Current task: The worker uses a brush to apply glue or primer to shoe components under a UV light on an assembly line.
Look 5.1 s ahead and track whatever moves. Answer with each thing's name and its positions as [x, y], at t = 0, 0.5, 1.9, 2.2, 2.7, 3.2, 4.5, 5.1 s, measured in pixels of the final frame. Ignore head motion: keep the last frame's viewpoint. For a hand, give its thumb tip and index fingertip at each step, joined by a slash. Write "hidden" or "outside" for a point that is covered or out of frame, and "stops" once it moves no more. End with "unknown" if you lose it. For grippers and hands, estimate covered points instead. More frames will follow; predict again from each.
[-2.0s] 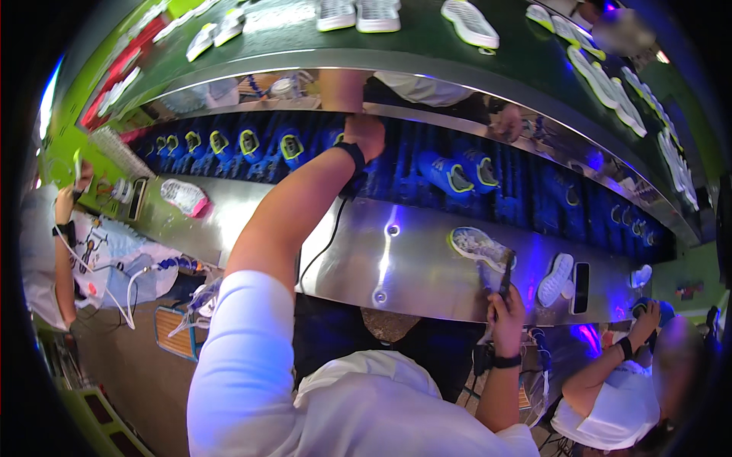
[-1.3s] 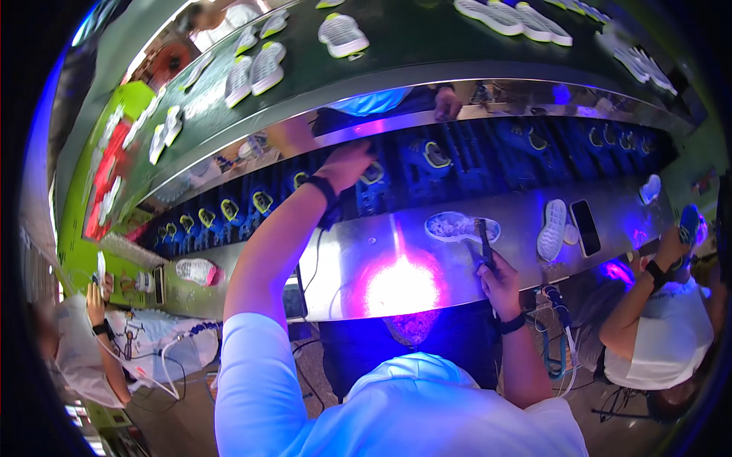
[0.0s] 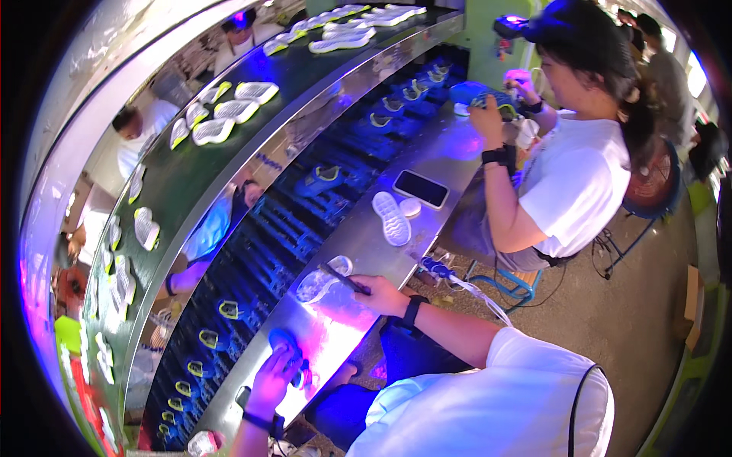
black glue brush: [345, 280] [339, 289] [350, 371] [350, 370] [361, 366] [358, 363] [357, 372] [369, 358]
blue shoe upper with yellow collar: [288, 354] [286, 367] [311, 406] [311, 401] [309, 392] [307, 393] [310, 401] [304, 389]
left hand: [289, 374]/[302, 361] [271, 366]/[263, 361] [311, 415]/[307, 404] [305, 410]/[300, 398] [314, 406]/[294, 386] [313, 408]/[290, 385] [316, 405]/[315, 392] [307, 389]/[306, 377]
right hand: [356, 297]/[350, 284] [351, 304]/[342, 290] [367, 377]/[349, 364] [367, 375]/[350, 364] [376, 375]/[362, 361] [379, 369]/[356, 357] [369, 377]/[352, 365] [386, 366]/[367, 355]

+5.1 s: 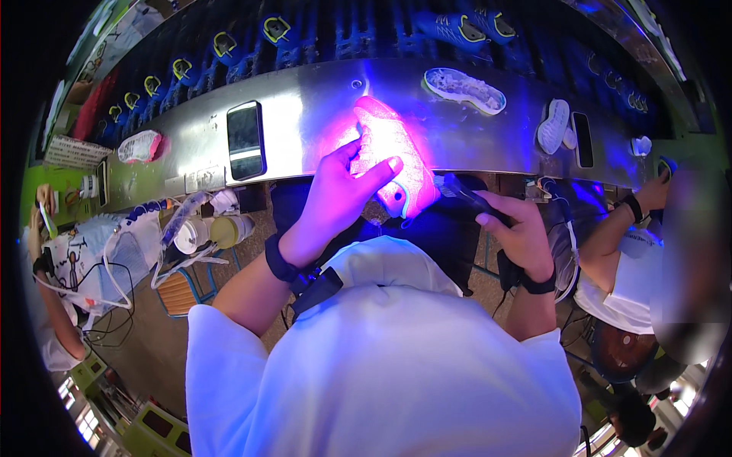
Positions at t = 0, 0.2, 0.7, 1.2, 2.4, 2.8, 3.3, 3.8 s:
black glue brush: [471, 199] [466, 190] [452, 168] [453, 184] [469, 202] [500, 169] [502, 155] [487, 118]
blue shoe upper with yellow collar: [395, 160] [394, 161] [380, 169] [380, 176] [400, 164] [380, 101] [297, 30] [330, 19]
blue shoe upper with yellow collar: [457, 30] [457, 30] [457, 30] [457, 30] [457, 30] [457, 30] [457, 30] [435, 13]
left hand: [398, 165]/[392, 149] [383, 157]/[388, 167] [356, 153]/[391, 163] [354, 161]/[392, 166] [366, 173]/[398, 168] [353, 116]/[375, 82] [301, 19]/[293, 22] [412, 33]/[430, 21]
right hand: [479, 222]/[473, 195] [476, 213]/[476, 184] [473, 192]/[466, 161] [454, 201]/[454, 171] [487, 235]/[488, 198] [498, 191]/[499, 174] [499, 174]/[504, 157] [480, 138]/[482, 124]

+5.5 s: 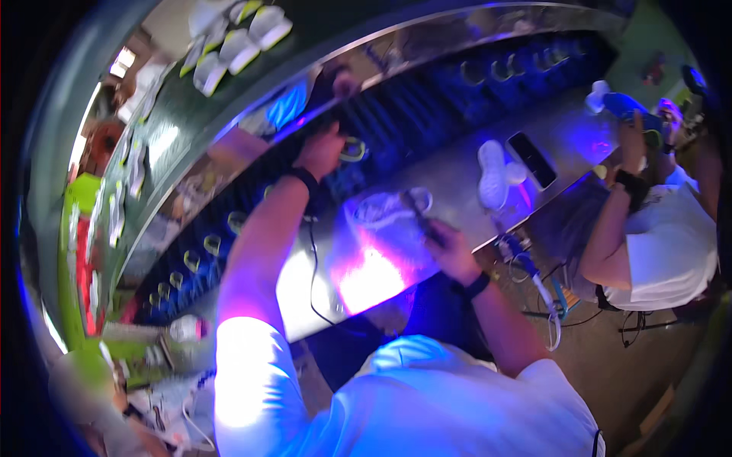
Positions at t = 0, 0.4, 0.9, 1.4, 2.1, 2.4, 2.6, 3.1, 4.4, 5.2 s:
black glue brush: [421, 219] [428, 215] [443, 233] [431, 255] [392, 291] [390, 284] [411, 306] [423, 300] [410, 277] [414, 284]
blue shoe upper with yellow collar: [343, 149] [331, 279] [381, 261] [329, 281] [346, 331] [350, 326] [350, 319] [360, 311] [355, 293] [356, 290]
left hand: [339, 154]/[349, 141] [325, 292]/[345, 281] [387, 281]/[379, 257] [347, 305]/[323, 273] [340, 336]/[341, 324] [343, 334]/[347, 321] [343, 328]/[348, 315] [350, 321]/[356, 308] [348, 312]/[340, 285] [349, 313]/[338, 281]
right hand: [428, 240]/[426, 225] [429, 238]/[427, 224] [447, 255]/[446, 235] [439, 280]/[434, 251] [405, 306]/[390, 280] [405, 299]/[391, 272] [422, 323]/[407, 300] [434, 314]/[419, 292] [418, 296]/[409, 271] [427, 297]/[414, 275]

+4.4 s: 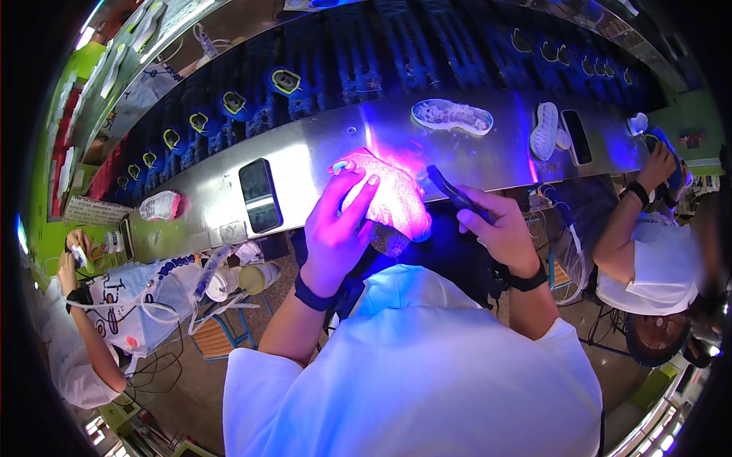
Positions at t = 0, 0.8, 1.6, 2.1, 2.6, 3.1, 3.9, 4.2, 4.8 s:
black glue brush: [455, 194] [454, 202] [441, 180] [438, 204] [448, 212] [445, 198] [438, 199] [447, 174] [491, 162]
blue shoe upper with yellow collar: [391, 194] [388, 193] [394, 210] [393, 213] [386, 201] [385, 200] [391, 213] [398, 203] [324, 90]
left hand: [369, 217]/[379, 180] [368, 219]/[369, 176] [400, 243]/[384, 198] [398, 224]/[396, 205] [389, 208]/[374, 188] [365, 190]/[382, 202] [367, 208]/[407, 217] [376, 193]/[398, 182] [329, 80]/[310, 85]
right hand: [460, 216]/[454, 187] [463, 222]/[457, 193] [453, 197]/[442, 169] [453, 223]/[442, 197] [467, 231]/[452, 205] [466, 215]/[452, 187] [450, 217]/[438, 192] [456, 198]/[449, 166] [494, 189]/[492, 162]

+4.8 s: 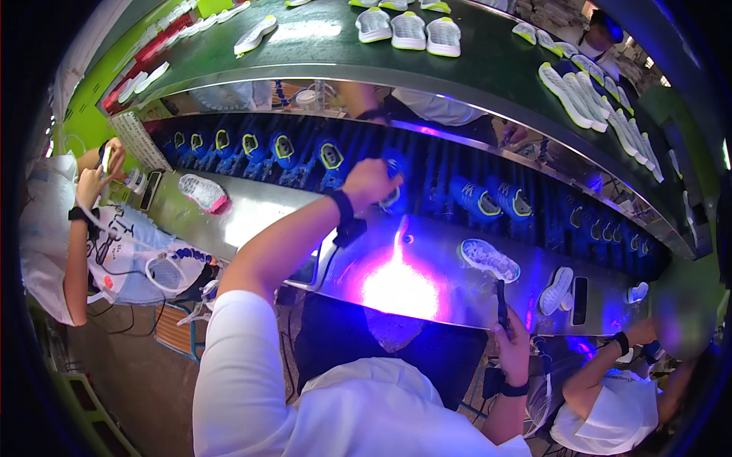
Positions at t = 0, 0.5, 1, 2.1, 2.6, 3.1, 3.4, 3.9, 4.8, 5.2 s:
black glue brush: [502, 305] [504, 278] [505, 281] [492, 280] [492, 284] [475, 310] [466, 311] [474, 352] [468, 343] [470, 339]
blue shoe upper with yellow collar: [476, 199] [476, 199] [470, 190] [502, 217] [425, 278] [438, 343] [435, 352] [452, 345] [448, 326] [430, 318]
left hand: [402, 180]/[383, 174] [421, 173]/[423, 159] [442, 186]/[453, 181] [448, 207]/[471, 194] [403, 289]/[406, 252] [407, 328]/[428, 310] [404, 340]/[422, 336] [417, 338]/[440, 335] [406, 327]/[433, 302] [397, 322]/[419, 293]
right hand: [496, 328]/[503, 306] [499, 296]/[505, 280] [495, 299]/[504, 280] [485, 297]/[492, 282] [487, 304]/[492, 289] [478, 331]/[483, 310] [469, 332]/[475, 311] [477, 368]/[473, 347] [468, 361]/[466, 341] [470, 355]/[474, 334]

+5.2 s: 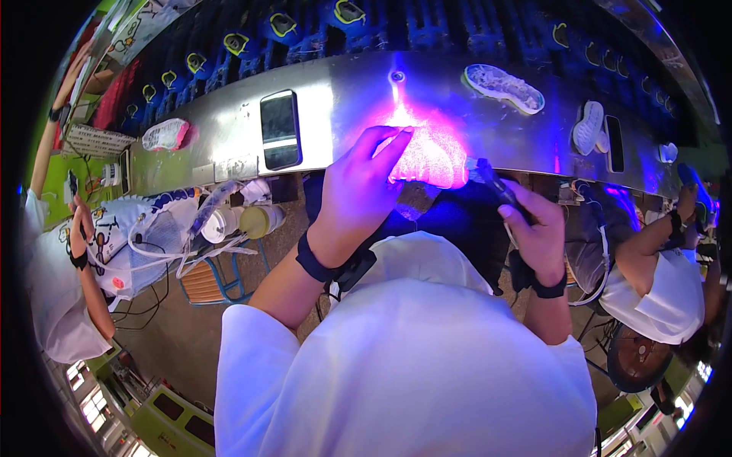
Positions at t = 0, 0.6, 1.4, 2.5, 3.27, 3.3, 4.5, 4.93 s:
black glue brush: [500, 189] [498, 163] [483, 191] [510, 180] [485, 166] [485, 167] [524, 181] [515, 186]
blue shoe upper with yellow collar: [428, 159] [428, 166] [433, 181] [440, 163] [421, 170] [421, 171] [445, 161] [442, 155]
left hand: [396, 179]/[414, 133] [420, 210]/[419, 150] [435, 192]/[432, 183] [420, 145]/[431, 162] [403, 166]/[443, 202] [404, 169]/[446, 204] [415, 173]/[452, 179] [412, 168]/[444, 165]
right hand: [502, 212]/[504, 181] [498, 187]/[498, 157] [490, 211]/[486, 182] [520, 204]/[520, 173] [495, 187]/[490, 156] [493, 188]/[488, 158] [538, 212]/[541, 172] [528, 214]/[526, 176]

